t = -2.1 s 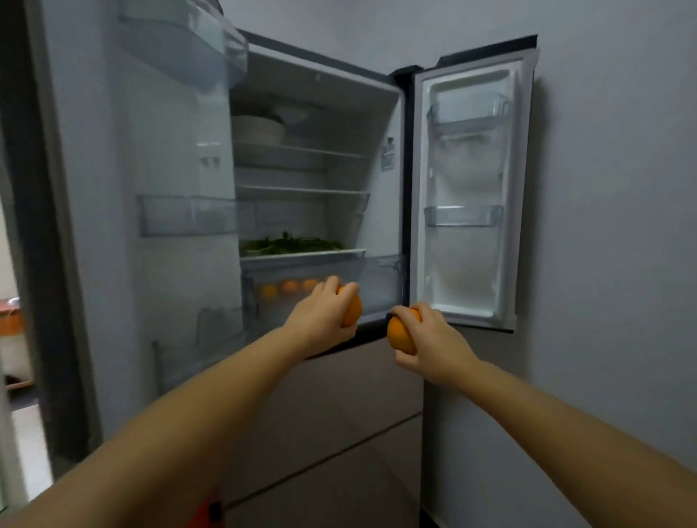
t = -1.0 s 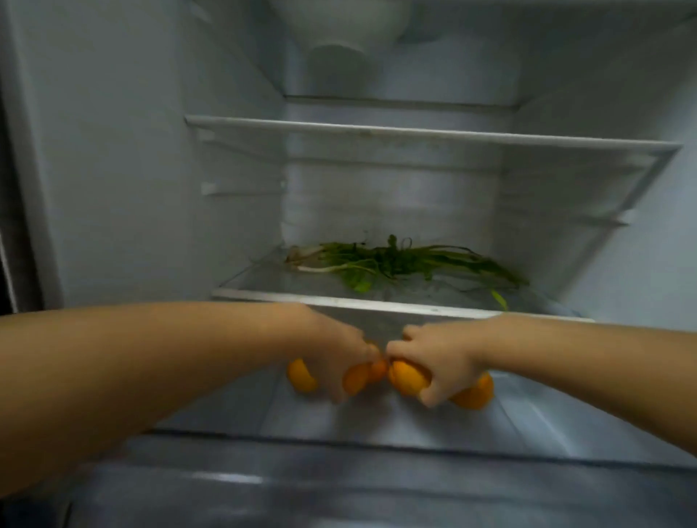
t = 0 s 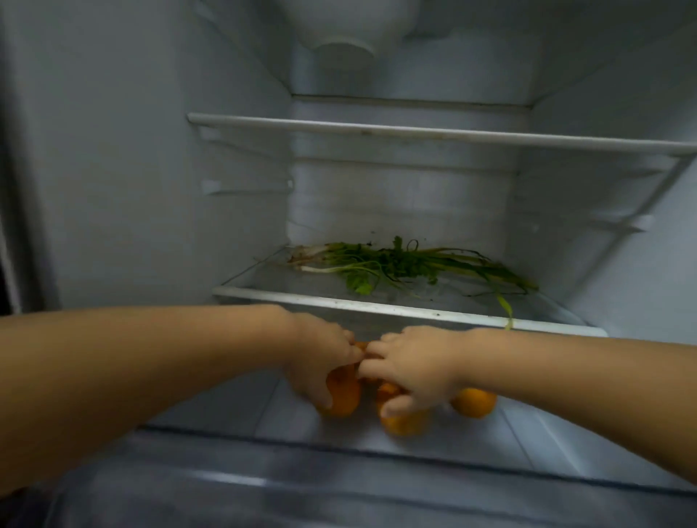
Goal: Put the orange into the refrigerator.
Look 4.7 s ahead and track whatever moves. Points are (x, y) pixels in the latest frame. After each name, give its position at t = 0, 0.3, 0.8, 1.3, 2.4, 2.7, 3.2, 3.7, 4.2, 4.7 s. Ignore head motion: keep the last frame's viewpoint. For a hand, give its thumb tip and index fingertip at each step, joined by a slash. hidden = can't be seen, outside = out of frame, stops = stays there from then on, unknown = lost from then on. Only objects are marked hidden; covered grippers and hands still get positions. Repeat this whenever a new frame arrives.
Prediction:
left hand: (333, 402)/(358, 362) (291, 330)/(297, 309) unknown
right hand: (378, 408)/(356, 367) (333, 335)/(334, 325) unknown

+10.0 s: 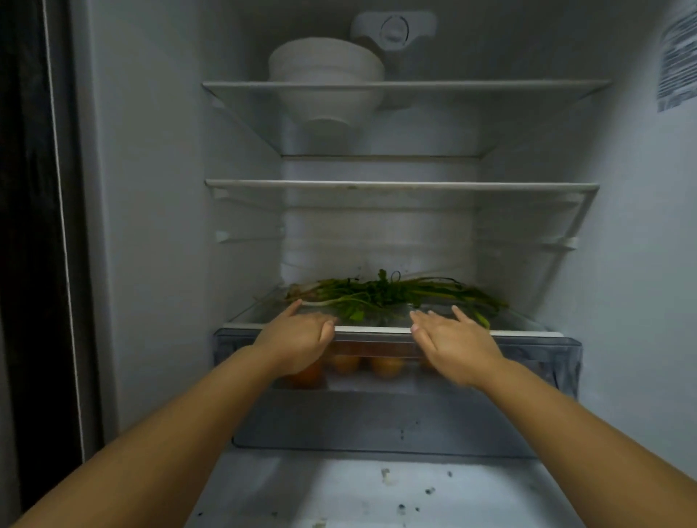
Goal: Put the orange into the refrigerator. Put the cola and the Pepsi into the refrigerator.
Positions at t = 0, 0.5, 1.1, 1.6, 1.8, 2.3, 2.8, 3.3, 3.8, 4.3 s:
left hand: (330, 318)/(340, 316) (334, 318)/(337, 310) outside unknown
right hand: (412, 325)/(408, 309) (425, 326)/(423, 309) outside unknown

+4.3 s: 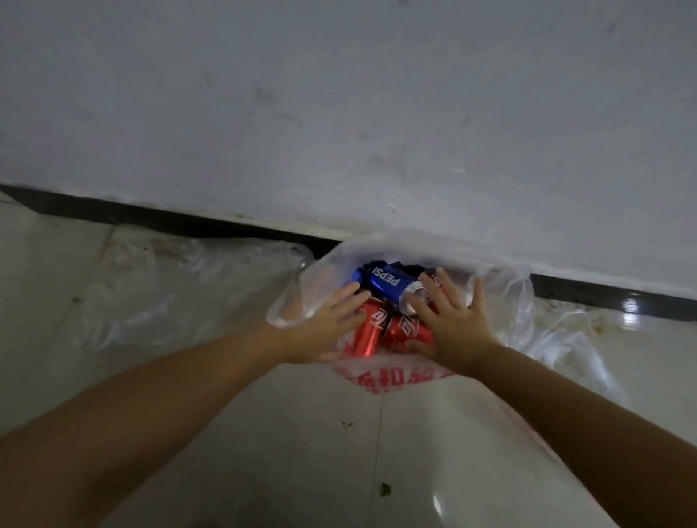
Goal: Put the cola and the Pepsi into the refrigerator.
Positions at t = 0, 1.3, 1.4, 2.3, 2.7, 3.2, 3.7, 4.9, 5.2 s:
clear plastic bag of soda cans: (392, 316) (401, 325) (403, 337) (405, 351) (401, 358) (393, 352) (385, 342) (376, 349) (374, 347)
left hand: (343, 359)/(356, 318) (369, 279)/(364, 274) (361, 283)/(355, 288) (436, 407)/(468, 395) (367, 399)/(377, 389) (320, 373)/(324, 384) (313, 336)/(306, 338) (305, 340)/(313, 336) (298, 335)/(299, 336)
right hand: (402, 342)/(406, 293) (461, 311)/(458, 300) (464, 320)/(458, 306) (507, 380)/(499, 384) (503, 341)/(501, 335) (396, 390)/(372, 382) (392, 318)/(393, 300) (332, 290)/(331, 289) (338, 289)/(343, 294)

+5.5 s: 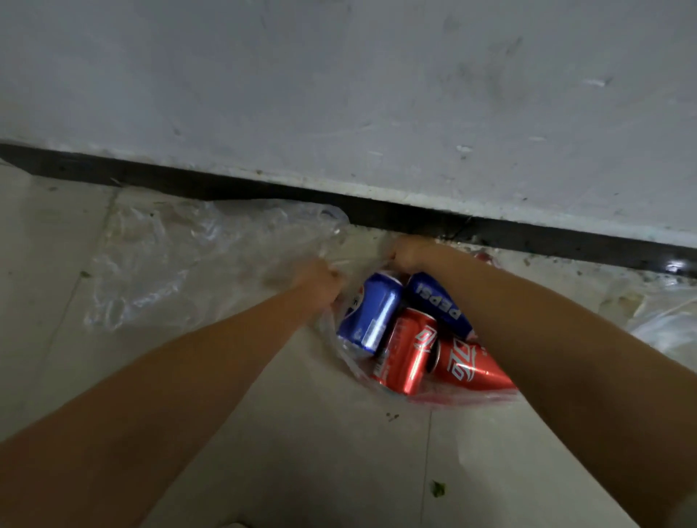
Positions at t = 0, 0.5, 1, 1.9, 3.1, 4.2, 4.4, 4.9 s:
clear plastic bag of soda cans: (414, 337) (457, 340) (459, 339) (461, 338) (482, 368) stops
red cola can: (491, 290) (491, 290) (491, 290) (491, 290) (488, 295) (522, 305) (524, 306) (506, 274)
red cola can: (581, 363) (581, 363) (581, 363) (581, 363) (542, 360) (582, 367) (593, 376) (610, 383)
left hand: (341, 275)/(339, 286) (419, 277)/(431, 257) (454, 269)/(469, 252) (432, 261)/(432, 243) (509, 277)/(480, 265) (541, 317)/(495, 272) (538, 314)/(505, 275) (503, 250)/(470, 248)
right hand: (376, 269)/(386, 264) (492, 295)/(490, 262) (495, 264)/(487, 276) (525, 277)/(519, 246) (511, 384)/(514, 320) (532, 384)/(559, 337) (540, 392)/(567, 344) (581, 391)/(594, 345)

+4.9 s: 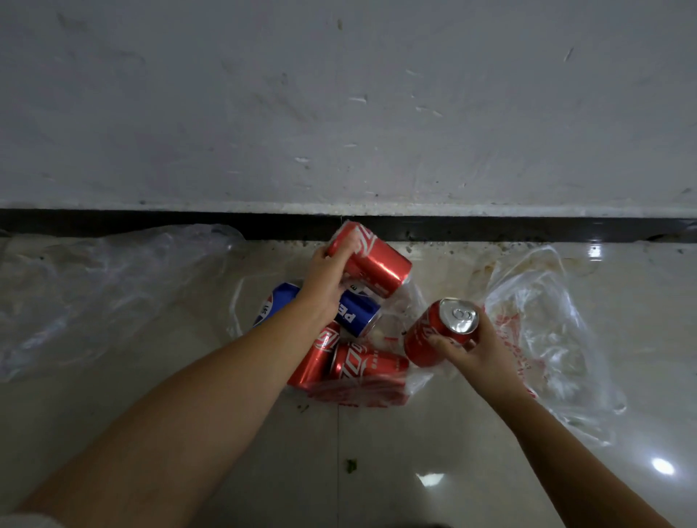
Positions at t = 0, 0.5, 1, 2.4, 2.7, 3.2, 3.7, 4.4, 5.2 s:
red cola can: (370, 259) (248, 260) hidden hidden hidden hidden hidden hidden hidden
red cola can: (441, 331) (507, 213) hidden hidden hidden hidden hidden hidden hidden
left hand: (359, 239)/(345, 243) (194, 111)/(287, 234) unknown
right hand: (429, 344)/(444, 306) outside/(486, 185) unknown

